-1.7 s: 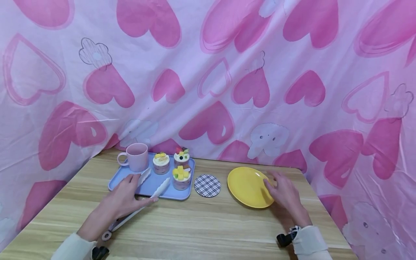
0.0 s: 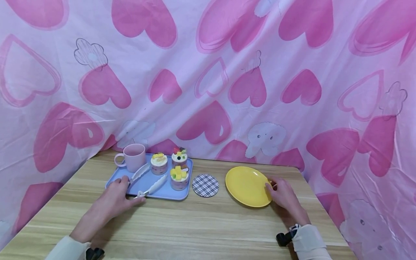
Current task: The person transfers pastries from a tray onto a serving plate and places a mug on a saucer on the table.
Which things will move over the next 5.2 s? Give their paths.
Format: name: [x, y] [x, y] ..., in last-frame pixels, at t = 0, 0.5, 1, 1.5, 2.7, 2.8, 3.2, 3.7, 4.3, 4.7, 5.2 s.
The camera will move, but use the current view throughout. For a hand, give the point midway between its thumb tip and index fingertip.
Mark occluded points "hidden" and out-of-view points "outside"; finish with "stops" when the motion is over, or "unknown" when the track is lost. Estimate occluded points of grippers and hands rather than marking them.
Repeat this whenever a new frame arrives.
white serving tongs: [135, 191] [134, 185] [134, 184] [136, 182] [140, 179] [140, 179] [140, 179] [141, 177] [141, 175] [139, 172] [142, 170]
cream-topped pastry with yellow garnish: [159, 164] [159, 164] [159, 164] [161, 165] [161, 164] [161, 164] [161, 164] [161, 163] [161, 159] [159, 156] [162, 153]
left hand: [135, 193] [133, 186] [132, 183] [136, 182] [141, 183] [140, 183] [140, 183] [141, 182] [142, 179] [141, 175] [143, 172]

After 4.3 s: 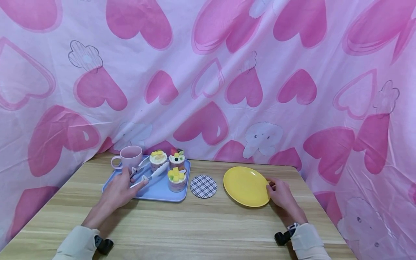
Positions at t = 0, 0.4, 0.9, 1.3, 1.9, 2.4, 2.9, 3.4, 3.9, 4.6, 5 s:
white serving tongs: [138, 177] [136, 174] [139, 172] [141, 171] [150, 170] [158, 170] [168, 170] [176, 171] [183, 173] [192, 174] [199, 177]
cream-topped pastry with yellow garnish: [158, 160] [157, 157] [160, 155] [162, 154] [171, 153] [179, 153] [188, 154] [195, 156] [203, 159] [212, 161] [219, 164]
left hand: [139, 181] [138, 177] [140, 174] [143, 174] [151, 173] [160, 174] [169, 173] [177, 175] [184, 175] [193, 179] [201, 180]

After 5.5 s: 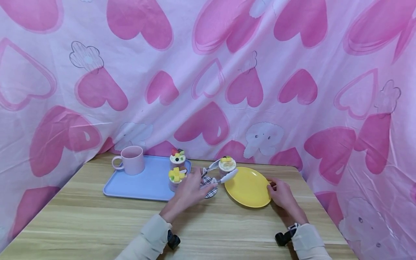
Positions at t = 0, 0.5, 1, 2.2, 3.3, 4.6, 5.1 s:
white serving tongs: [208, 178] [213, 178] [219, 178] [232, 180] [231, 181] [226, 180] [221, 178]
cream-topped pastry with yellow garnish: [227, 168] [232, 168] [237, 168] [248, 172] stops
left hand: [210, 182] [216, 182] [222, 182] [235, 183] [234, 184] [227, 184] [223, 181]

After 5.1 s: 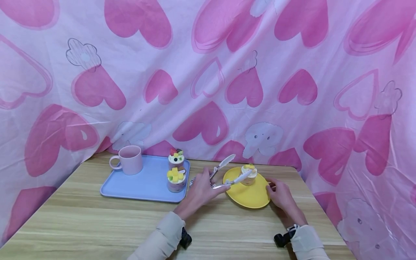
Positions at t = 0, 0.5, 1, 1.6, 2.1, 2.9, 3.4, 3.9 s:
white serving tongs: [220, 178] [210, 175] [200, 175] [191, 175] [184, 176] [172, 178] [167, 181] [164, 183]
left hand: [222, 182] [214, 178] [203, 179] [194, 179] [187, 179] [173, 184] [168, 186] [165, 187]

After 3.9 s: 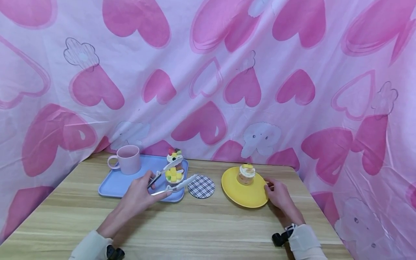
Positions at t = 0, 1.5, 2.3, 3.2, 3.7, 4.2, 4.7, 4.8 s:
white serving tongs: [162, 183] [159, 186] [159, 185] [165, 183] [170, 181] [175, 180] [181, 180] [182, 180]
pastry topped with mango cubes: [174, 179] [175, 178] [176, 176] [182, 175] [185, 173] [191, 172] [197, 172] [198, 172]
left hand: [163, 187] [158, 193] [159, 191] [165, 189] [170, 188] [176, 185] [182, 185] [183, 185]

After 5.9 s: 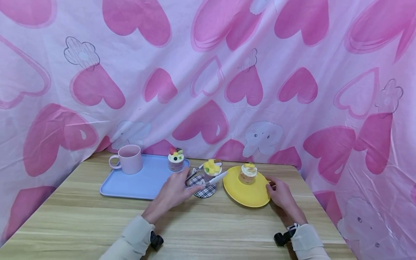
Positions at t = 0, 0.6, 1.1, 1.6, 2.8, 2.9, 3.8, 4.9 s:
white serving tongs: [197, 178] [205, 180] [210, 181] [217, 183] [216, 186] [215, 186] [215, 190] [215, 190]
pastry topped with mango cubes: [212, 171] [219, 173] [224, 174] [231, 177] [238, 182] [238, 181] [248, 190] [256, 189]
left hand: [198, 183] [206, 183] [211, 185] [218, 187] [217, 192] [216, 191] [215, 196] [216, 196]

